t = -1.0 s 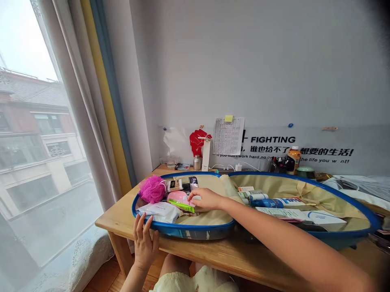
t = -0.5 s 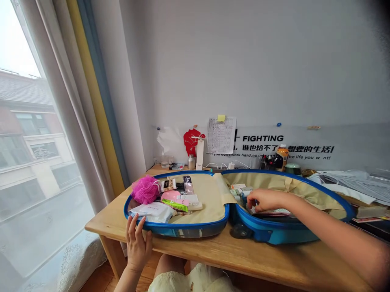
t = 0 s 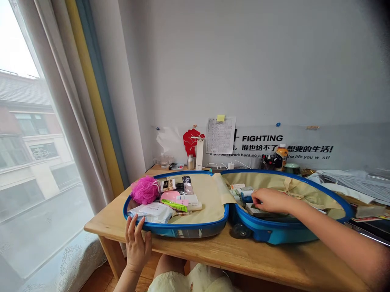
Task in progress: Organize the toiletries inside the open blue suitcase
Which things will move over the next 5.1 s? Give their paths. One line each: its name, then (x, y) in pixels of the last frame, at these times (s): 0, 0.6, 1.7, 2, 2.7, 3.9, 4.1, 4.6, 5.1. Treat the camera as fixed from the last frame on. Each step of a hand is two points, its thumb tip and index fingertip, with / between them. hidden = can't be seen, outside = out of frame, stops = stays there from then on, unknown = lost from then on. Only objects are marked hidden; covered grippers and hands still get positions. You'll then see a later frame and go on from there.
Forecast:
slim green stick: hidden (209, 173) (173, 203) stops
small pale clip: hidden hidden hidden (262, 206) (181, 212) stops
blue bottle: (247, 199) (247, 199) (247, 199) (247, 199) (247, 199) (253, 199) (253, 199) (255, 198) (231, 179)

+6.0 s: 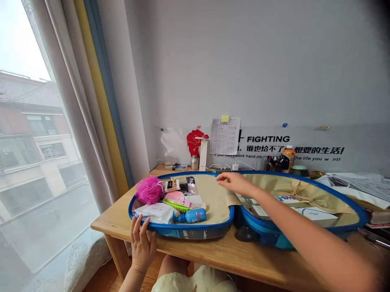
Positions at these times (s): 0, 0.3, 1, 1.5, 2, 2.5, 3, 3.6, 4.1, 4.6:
small clear bottle with white cap: hidden hidden (244, 180) (194, 188) (193, 191) stops
small white bottle: (256, 198) (256, 198) (256, 198) (256, 198) (256, 198) (256, 198) (256, 200) (246, 186) (197, 181) (196, 188)
left hand: (151, 230)/(148, 218) (151, 230)/(148, 218) (151, 230)/(148, 218) (151, 231)/(148, 218) (151, 231)/(148, 218) (151, 231)/(148, 218) (151, 230)/(148, 218) (151, 230)/(148, 218) (151, 230)/(148, 218) (159, 232)/(157, 218)
right hand: (218, 184)/(216, 184) (243, 188)/(244, 186) (244, 183)/(245, 180) (196, 189)/(198, 185) (196, 194)/(194, 191) (228, 175)/(229, 174) (253, 199)/(254, 198) (246, 183)/(245, 185) (198, 179)/(198, 179) (195, 187)/(195, 185)

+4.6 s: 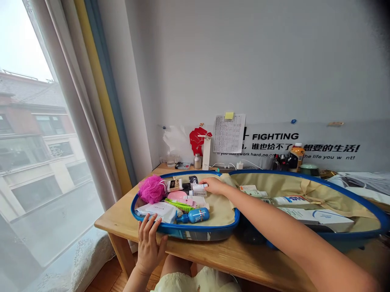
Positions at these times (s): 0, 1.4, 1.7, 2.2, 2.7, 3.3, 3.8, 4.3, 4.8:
small white and orange box: (247, 188) (245, 188) (247, 182) (202, 176) (196, 183) stops
white and pale green tube: (257, 194) (257, 194) (257, 194) (257, 194) (257, 194) (251, 193) (249, 192) (248, 192) (246, 163)
right hand: (198, 186)/(198, 184) (245, 188)/(246, 186) (247, 182)/(248, 181) (202, 174)/(204, 173) (202, 174)/(203, 172) (247, 190)/(248, 189) unknown

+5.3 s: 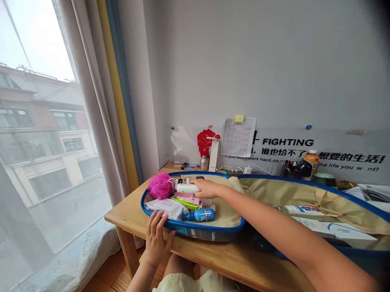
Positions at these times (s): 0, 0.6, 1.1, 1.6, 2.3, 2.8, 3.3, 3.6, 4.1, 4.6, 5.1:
clear spray bottle: (280, 209) (270, 208) (264, 207) (259, 188) (178, 196) (177, 200) stops
white toothpaste tube: (303, 210) (303, 210) (303, 210) (303, 210) (303, 210) (303, 210) (303, 210) (300, 209) (292, 199) (238, 160) (184, 182)
right hand: (194, 195)/(189, 185) (198, 182)/(196, 178) (258, 204)/(260, 204) (259, 191)/(261, 191) (186, 203)/(175, 192) (198, 181)/(193, 176) (276, 188)/(279, 188) (277, 193)/(278, 191) (277, 192)/(280, 193) (243, 157)/(245, 152) (189, 179)/(190, 176)

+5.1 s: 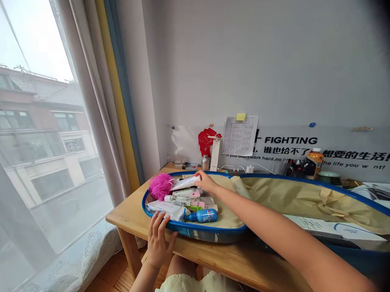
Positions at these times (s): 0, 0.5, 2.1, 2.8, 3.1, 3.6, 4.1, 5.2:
long white box: (311, 226) (311, 226) hidden (295, 185) (220, 192) (185, 174) (186, 177) (186, 177)
black cylindrical device: hidden hidden (322, 239) (322, 239) hidden hidden hidden (300, 200)

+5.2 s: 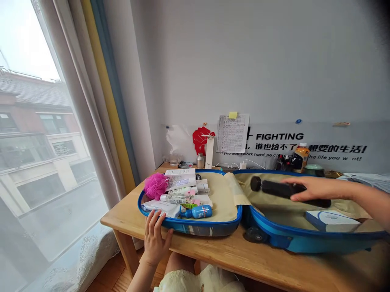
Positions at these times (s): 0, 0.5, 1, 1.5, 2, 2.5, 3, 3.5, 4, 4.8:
black cylindrical device: (286, 191) (176, 198) (169, 202) stops
blue and white box: (332, 221) (332, 221) (332, 221) (327, 220) (324, 219) (307, 202) (222, 192) (216, 193) stops
open blue suitcase: (248, 208) (248, 208) (248, 208) (248, 208) (248, 208) (248, 208) (248, 208) (248, 208) (248, 208) (229, 207)
left hand: (168, 227)/(163, 213) (168, 226)/(164, 214) (168, 226)/(164, 214) (168, 227)/(164, 214) (167, 226)/(163, 213) (168, 226)/(163, 213) (168, 226)/(164, 213) (167, 226)/(164, 213) (181, 225)/(181, 215) (168, 221)/(167, 216)
right hand: (289, 196)/(274, 188) (184, 206)/(174, 188) (174, 208)/(168, 198) (232, 180)/(229, 176) (306, 211)/(314, 206) (298, 194)/(292, 178) (228, 202)/(211, 180) (220, 202)/(206, 182) (292, 227)/(284, 216) (258, 230)/(258, 232)

